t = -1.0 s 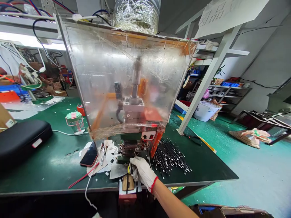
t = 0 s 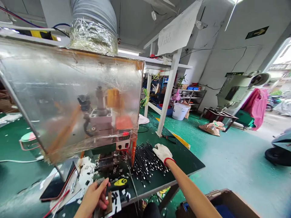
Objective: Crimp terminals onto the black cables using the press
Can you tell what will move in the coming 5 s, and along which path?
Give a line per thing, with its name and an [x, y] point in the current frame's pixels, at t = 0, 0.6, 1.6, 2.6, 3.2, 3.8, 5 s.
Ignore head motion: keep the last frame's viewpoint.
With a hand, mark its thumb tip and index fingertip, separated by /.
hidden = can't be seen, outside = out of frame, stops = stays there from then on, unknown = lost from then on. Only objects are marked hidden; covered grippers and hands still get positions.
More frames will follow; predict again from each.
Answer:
bunch of black cables: hidden hidden hidden hidden [85, 199] [89, 195] [83, 209]
black cable: [107, 191] [105, 199] outside outside hidden hidden hidden
black cable: hidden hidden [110, 189] [109, 205] hidden hidden hidden
black cable: hidden hidden hidden hidden hidden [153, 153] [101, 200]
left hand: [111, 177]/[109, 186] [111, 179]/[110, 190] [75, 210]/outside outside [100, 193]/[103, 195] [98, 187]/[96, 202] [92, 206]/outside
right hand: [155, 149]/[155, 150] [156, 149]/[154, 148] [107, 173]/[110, 177] outside [164, 157]/[165, 160] [150, 152]/[150, 152] [109, 190]/[112, 194]

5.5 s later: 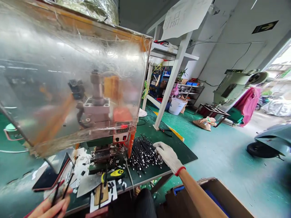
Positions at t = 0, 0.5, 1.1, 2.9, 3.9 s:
bunch of black cables: [87, 189] [94, 179] [60, 209] [97, 181] [56, 207]
black cable: hidden [151, 141] [110, 185] hidden hidden
right hand: [157, 148]/[153, 148] [153, 141]/[152, 142] [105, 168]/[107, 175] [149, 147]/[149, 148] [105, 166]/[107, 171]

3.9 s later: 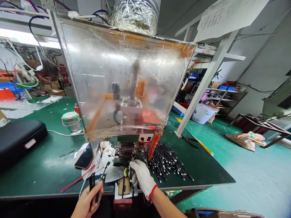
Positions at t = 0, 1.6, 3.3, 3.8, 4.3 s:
bunch of black cables: [94, 185] [124, 169] [101, 182] hidden hidden
black cable: hidden hidden [151, 176] [130, 176] [131, 175]
left hand: [102, 181]/[102, 195] [136, 168]/[132, 174] [111, 179]/[111, 189] unknown
right hand: [129, 162]/[130, 167] [172, 149]/[172, 152] [149, 164]/[149, 170] [128, 160]/[130, 166] [129, 160]/[130, 165]

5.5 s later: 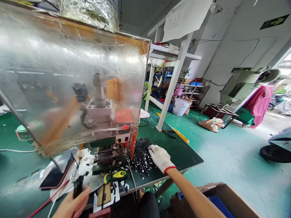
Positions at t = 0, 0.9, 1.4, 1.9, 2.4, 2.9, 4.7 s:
bunch of black cables: [78, 188] [88, 195] [69, 201] [65, 203] [85, 202] [80, 186] [59, 208]
black cable: hidden [144, 149] [110, 186] [109, 182] [102, 202] hidden hidden
left hand: [90, 186]/[84, 201] [97, 190]/[97, 197] [81, 192]/[83, 207] [80, 193]/[83, 206] [93, 204]/[92, 208] [95, 180]/[88, 197] [74, 198]/[77, 213]
right hand: [152, 149]/[150, 151] [144, 151]/[144, 152] [108, 170]/[109, 176] [107, 167]/[109, 171] [109, 194]/[112, 200] [154, 151]/[152, 152] [110, 164]/[110, 169]

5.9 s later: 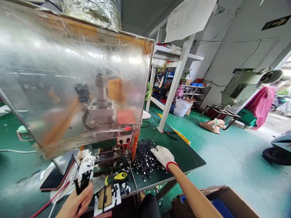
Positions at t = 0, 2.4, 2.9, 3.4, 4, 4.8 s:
bunch of black cables: hidden [69, 206] [79, 194] [87, 184] [80, 189] [64, 206]
black cable: hidden [103, 183] [115, 206] hidden hidden hidden
black cable: hidden hidden hidden hidden [135, 185] [111, 184]
right hand: [154, 148]/[156, 154] [110, 169]/[112, 177] outside [170, 162]/[169, 162] [131, 174]/[133, 180] [109, 168]/[110, 173]

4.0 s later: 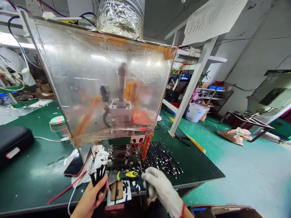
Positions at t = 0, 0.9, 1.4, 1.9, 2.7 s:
bunch of black cables: [98, 179] [85, 191] [100, 181] [111, 174] [80, 191]
black cable: [146, 185] [123, 180] [121, 206] hidden hidden
left hand: [108, 175]/[107, 189] [95, 186]/[97, 201] unknown
right hand: [143, 173]/[144, 180] [121, 165]/[122, 170] [133, 199]/[133, 208] [178, 159]/[177, 161] [122, 166]/[123, 170]

